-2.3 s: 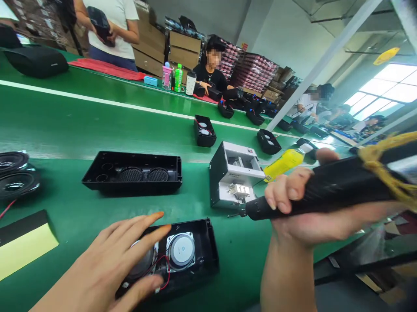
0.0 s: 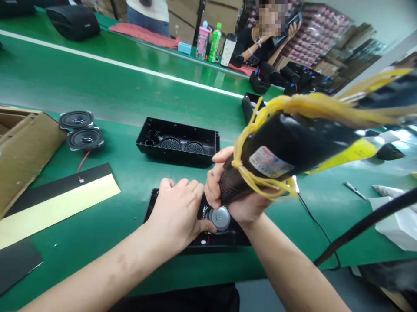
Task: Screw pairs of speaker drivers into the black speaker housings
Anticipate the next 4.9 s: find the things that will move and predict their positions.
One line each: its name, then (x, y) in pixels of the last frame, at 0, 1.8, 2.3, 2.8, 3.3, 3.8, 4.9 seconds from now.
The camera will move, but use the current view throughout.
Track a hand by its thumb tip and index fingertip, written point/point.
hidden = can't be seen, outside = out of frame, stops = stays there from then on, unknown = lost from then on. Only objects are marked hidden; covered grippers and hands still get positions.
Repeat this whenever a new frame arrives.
black electric screwdriver with yellow bands: (287, 152) outside hidden (265, 124) (254, 124) (235, 128) outside

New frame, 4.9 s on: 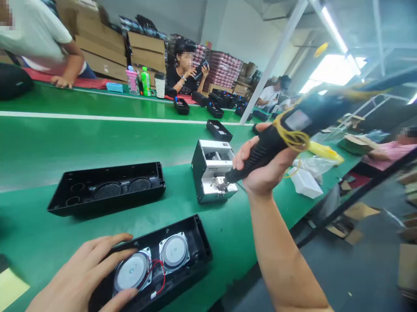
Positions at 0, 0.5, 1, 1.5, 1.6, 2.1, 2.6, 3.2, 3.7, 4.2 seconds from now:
black electric screwdriver with yellow bands: (280, 139) (266, 147) (283, 149) (78, 157) (44, 176) (59, 194) (38, 208) (23, 211) (36, 204) (33, 207)
black speaker housing with two silver drivers: (153, 267) (155, 267) (156, 267) (158, 266) (159, 266) (145, 277) (149, 273) (143, 275) stops
right hand: (304, 138)/(258, 129) (283, 150)/(248, 141) (318, 150)/(257, 136) unknown

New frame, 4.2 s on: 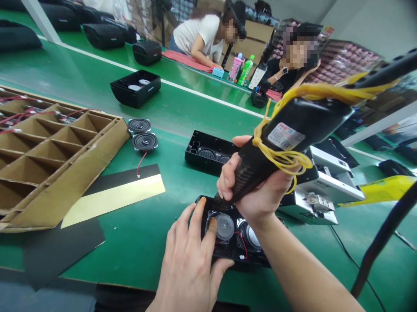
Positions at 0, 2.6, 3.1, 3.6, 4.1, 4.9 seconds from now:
black electric screwdriver with yellow bands: (275, 147) hidden outside outside outside outside

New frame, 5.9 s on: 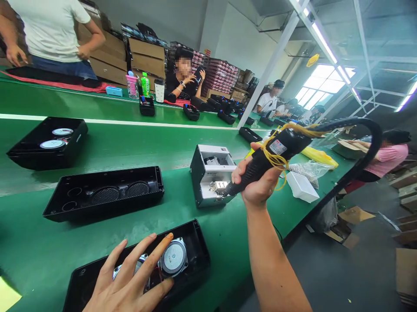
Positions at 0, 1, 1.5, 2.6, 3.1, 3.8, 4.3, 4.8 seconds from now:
black electric screwdriver with yellow bands: (267, 158) (211, 264) (209, 257) (180, 297) (285, 180) (264, 155) (290, 169) (161, 280)
black speaker housing with two silver drivers: (145, 270) (150, 276) (152, 275) (150, 278) (150, 276) (147, 273) (148, 277) (148, 281)
left hand: (171, 307)/(166, 285) (134, 282)/(165, 261) stops
right hand: (283, 162)/(248, 150) (245, 283)/(195, 232) (235, 266)/(186, 232) (158, 287)/(135, 286) (350, 199)/(287, 151) (281, 159)/(247, 150) (311, 173)/(262, 153) (179, 281)/(162, 253)

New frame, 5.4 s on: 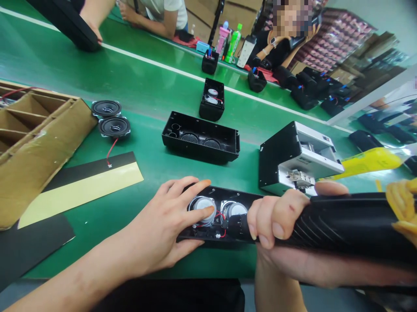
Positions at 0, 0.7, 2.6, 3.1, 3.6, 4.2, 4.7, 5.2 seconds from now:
black electric screwdriver with yellow bands: (349, 227) (348, 236) outside outside outside (279, 196) (264, 193) hidden

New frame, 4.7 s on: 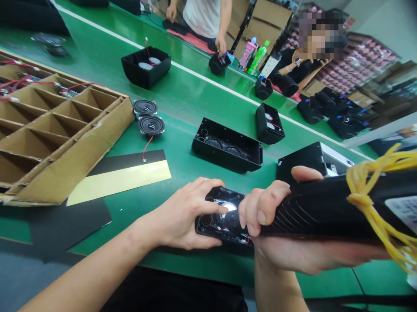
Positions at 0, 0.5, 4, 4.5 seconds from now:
black electric screwdriver with yellow bands: (339, 210) (349, 247) hidden hidden
black speaker housing with two silver drivers: (236, 220) (234, 219) (240, 102) (240, 102)
round black speaker driver: (51, 43) (51, 43) (99, 72) (94, 40)
left hand: (217, 242)/(228, 219) (220, 246)/(226, 222) (110, 62)/(99, 56) outside/(99, 4)

